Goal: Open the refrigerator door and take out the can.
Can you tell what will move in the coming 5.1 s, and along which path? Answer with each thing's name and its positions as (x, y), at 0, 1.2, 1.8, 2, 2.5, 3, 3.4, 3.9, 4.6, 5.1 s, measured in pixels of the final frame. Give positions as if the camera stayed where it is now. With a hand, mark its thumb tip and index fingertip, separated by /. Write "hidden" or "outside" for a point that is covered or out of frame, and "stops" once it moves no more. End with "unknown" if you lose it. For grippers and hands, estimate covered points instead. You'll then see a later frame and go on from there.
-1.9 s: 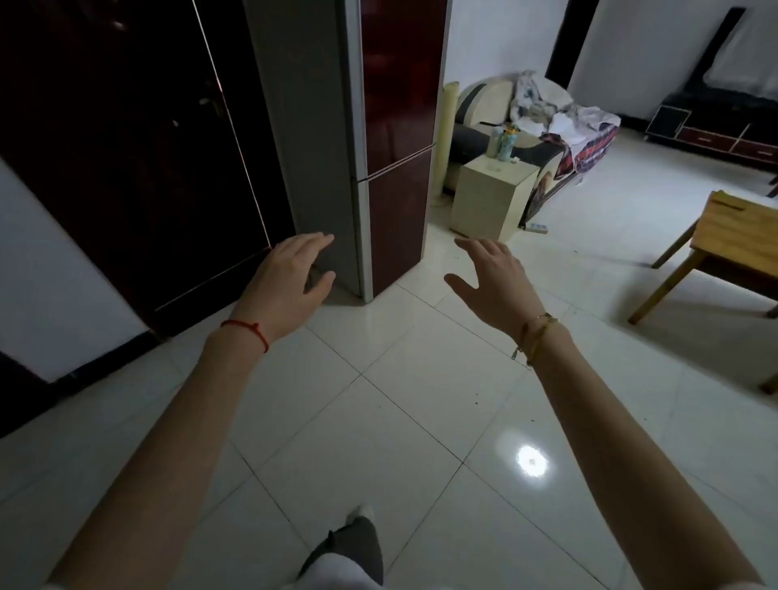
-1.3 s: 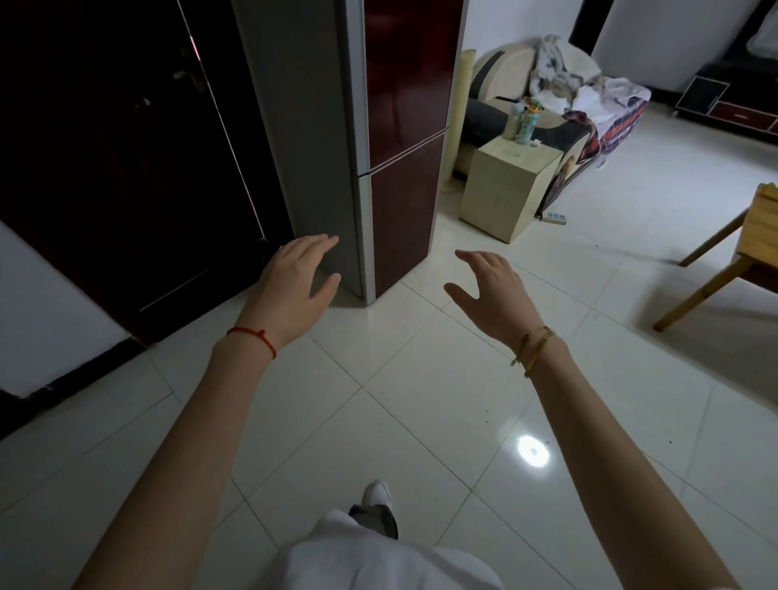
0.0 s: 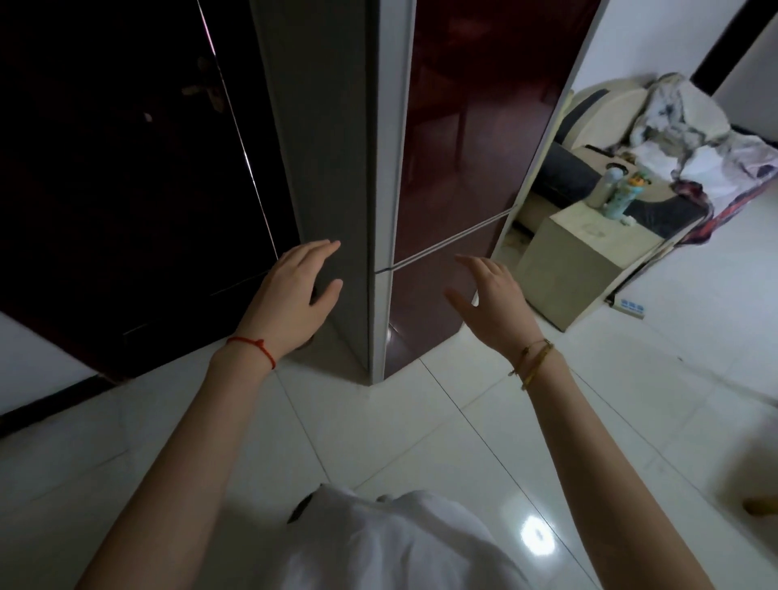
dark red upper refrigerator door: (480, 116) (480, 116) (480, 116) (501, 95) (551, 127) (641, 171) (650, 174) (669, 155) (662, 131) (639, 107)
left hand: (339, 278)/(337, 236) (364, 147)/(358, 114) (362, 133)/(370, 111) (361, 135)/(370, 112) (426, 156)/(446, 133) (486, 158)/(490, 99) (521, 174)/(541, 115) (604, 194)/(636, 133) (700, 196)/(751, 135) (750, 175)/outside
right hand: (451, 290)/(458, 261) (383, 202)/(407, 176) (370, 181)/(403, 161) (370, 175)/(404, 160) (446, 201)/(480, 188) (526, 219)/(570, 203) (594, 236)/(639, 219) (691, 241)/(732, 217) outside outside

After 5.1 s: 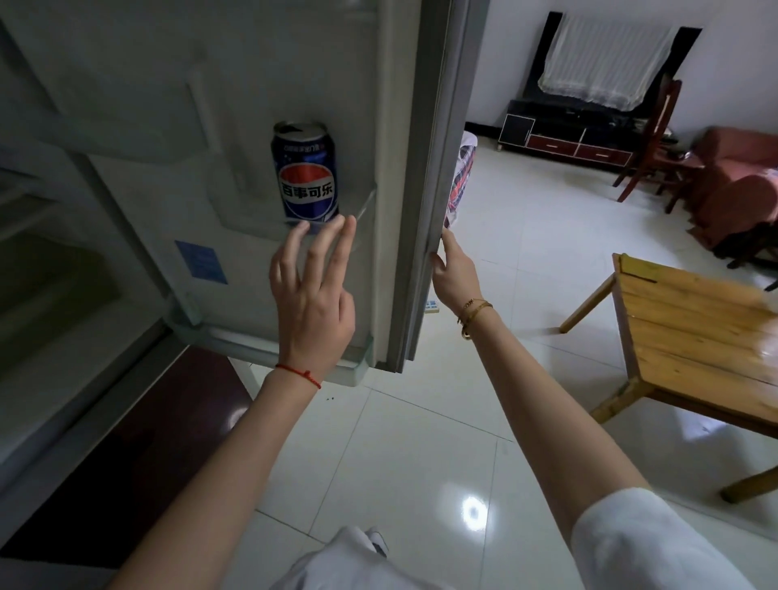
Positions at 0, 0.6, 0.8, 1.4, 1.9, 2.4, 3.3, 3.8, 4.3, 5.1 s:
dark red upper refrigerator door: (274, 170) (286, 159) (283, 154) (306, 142) (315, 133) (316, 127) (354, 161) (346, 224) (236, 314) outside
blue Pepsi can: (305, 175) (305, 175) (305, 175) (305, 175) (239, 172) (225, 160) (230, 268) (191, 396) (118, 549) outside
left hand: (330, 283)/(342, 218) (368, 234)/(382, 178) (377, 223)/(387, 169) (399, 178)/(388, 141) (380, 131)/(330, 114) (390, 114)/(336, 98) (439, 209)/(398, 188) (410, 371)/(320, 362) outside outside
right hand: (435, 252)/(431, 228) (442, 215)/(433, 207) (440, 206)/(432, 198) (434, 187)/(424, 179) (433, 189)/(425, 180) (434, 191)/(425, 180) (443, 230)/(434, 216) (426, 306)/(417, 270) (316, 417)/(318, 333) (28, 511)/outside

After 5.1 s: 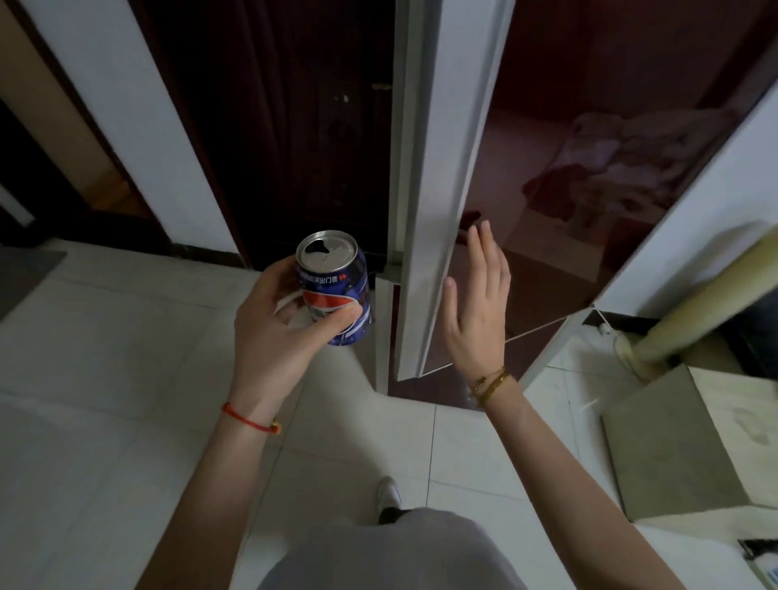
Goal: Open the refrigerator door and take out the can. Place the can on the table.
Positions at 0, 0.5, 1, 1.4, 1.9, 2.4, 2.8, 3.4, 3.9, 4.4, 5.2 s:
dark red upper refrigerator door: (571, 152) (543, 107) (524, 103) (521, 102) (511, 130) (511, 130) (511, 130) (511, 130) hidden hidden hidden
blue Pepsi can: (334, 288) (331, 218) (334, 176) (346, 163) (380, 173) (449, 228) (527, 332) outside hidden hidden hidden
left hand: (358, 309)/(318, 260) (349, 235)/(313, 197) (350, 186)/(322, 162) (359, 176)/(339, 147) (382, 191)/(378, 155) (440, 242)/(455, 213) (509, 348)/(543, 308) outside unknown
right hand: (456, 275)/(477, 232) (430, 213)/(437, 177) (417, 178)/(428, 144) (412, 165)/(427, 136) (420, 206)/(412, 206) (459, 277)/(442, 270) (523, 389)/(503, 366) outside unknown

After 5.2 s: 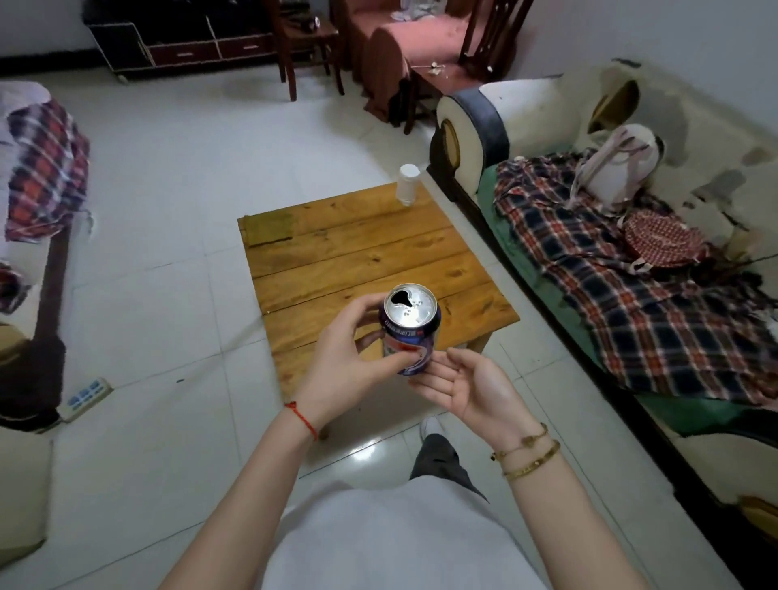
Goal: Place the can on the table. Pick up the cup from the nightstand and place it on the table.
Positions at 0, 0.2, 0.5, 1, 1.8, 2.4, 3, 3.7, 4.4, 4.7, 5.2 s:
blue Pepsi can: (408, 330) (440, 271) (459, 226) (444, 206) (414, 238) (413, 265) (413, 272) stops
left hand: (419, 355)/(400, 296) (460, 284)/(436, 236) (485, 228)/(459, 187) (460, 200)/(442, 166) (427, 232)/(409, 213) (424, 262)/(407, 248) (421, 278)/(395, 264) (406, 271)/(388, 257) (360, 317)/(329, 305) (293, 390)/(256, 383) outside
right hand: (442, 354)/(413, 359) (473, 287)/(447, 297) (489, 235)/(469, 247) (467, 211)/(453, 222) (431, 239)/(425, 239) (427, 267)/(424, 265) (431, 272)/(430, 266) (441, 259)/(435, 244) (405, 270)/(390, 252) (342, 314)/(323, 295) (131, 452)/(103, 423)

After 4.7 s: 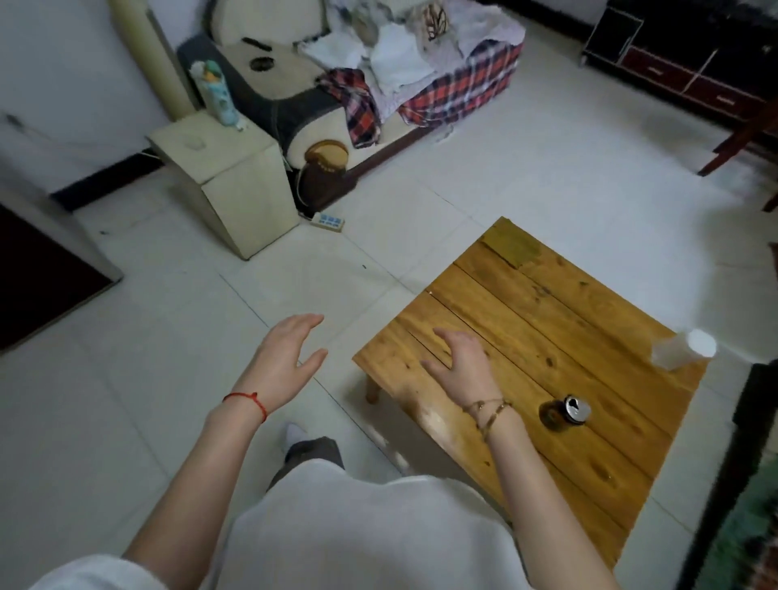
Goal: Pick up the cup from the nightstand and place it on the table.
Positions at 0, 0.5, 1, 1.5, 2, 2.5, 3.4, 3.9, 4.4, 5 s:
clear plastic cup: (201, 147) (201, 147) (201, 147) (201, 147) (201, 147) (201, 147) (201, 147) (201, 147) (201, 148) (179, 114)
left hand: (323, 350)/(319, 317) (136, 278)/(136, 253) (67, 209)/(70, 197) (43, 102)/(42, 92) (54, 59)/(55, 53) (55, 17)/(68, 10) (108, 66)/(123, 57) (167, 125)/(177, 112) (189, 138)/(195, 127) (160, 98)/(169, 90)
right hand: (422, 356)/(434, 327) (241, 267)/(257, 239) (175, 200)/(190, 189) (145, 100)/(153, 97) (145, 64)/(154, 66) (121, 45)/(136, 48) (164, 83)/(174, 91) (200, 128)/(203, 134) (207, 142)/(206, 145) (179, 108)/(177, 114)

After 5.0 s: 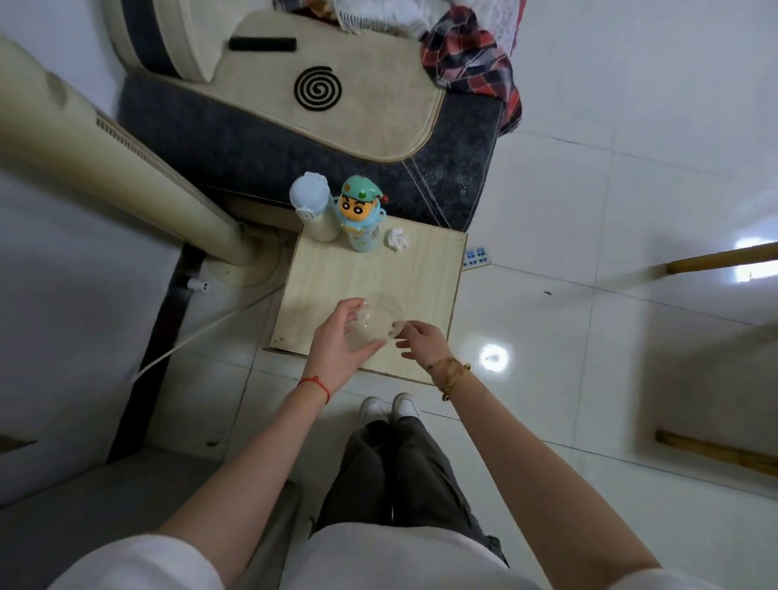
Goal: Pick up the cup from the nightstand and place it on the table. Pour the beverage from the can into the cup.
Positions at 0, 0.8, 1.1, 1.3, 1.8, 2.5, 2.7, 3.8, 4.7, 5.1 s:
clear plastic cup: (376, 320) (484, 408) (598, 476) (682, 544) outside outside outside outside outside outside
left hand: (387, 343)/(366, 305) (491, 468)/(481, 394) (608, 545)/(620, 458) outside/(720, 533) outside outside outside outside outside outside
right hand: (400, 325)/(391, 331) (513, 445)/(489, 437) (619, 517)/(586, 495) (695, 587)/(655, 554) outside outside outside outside outside outside

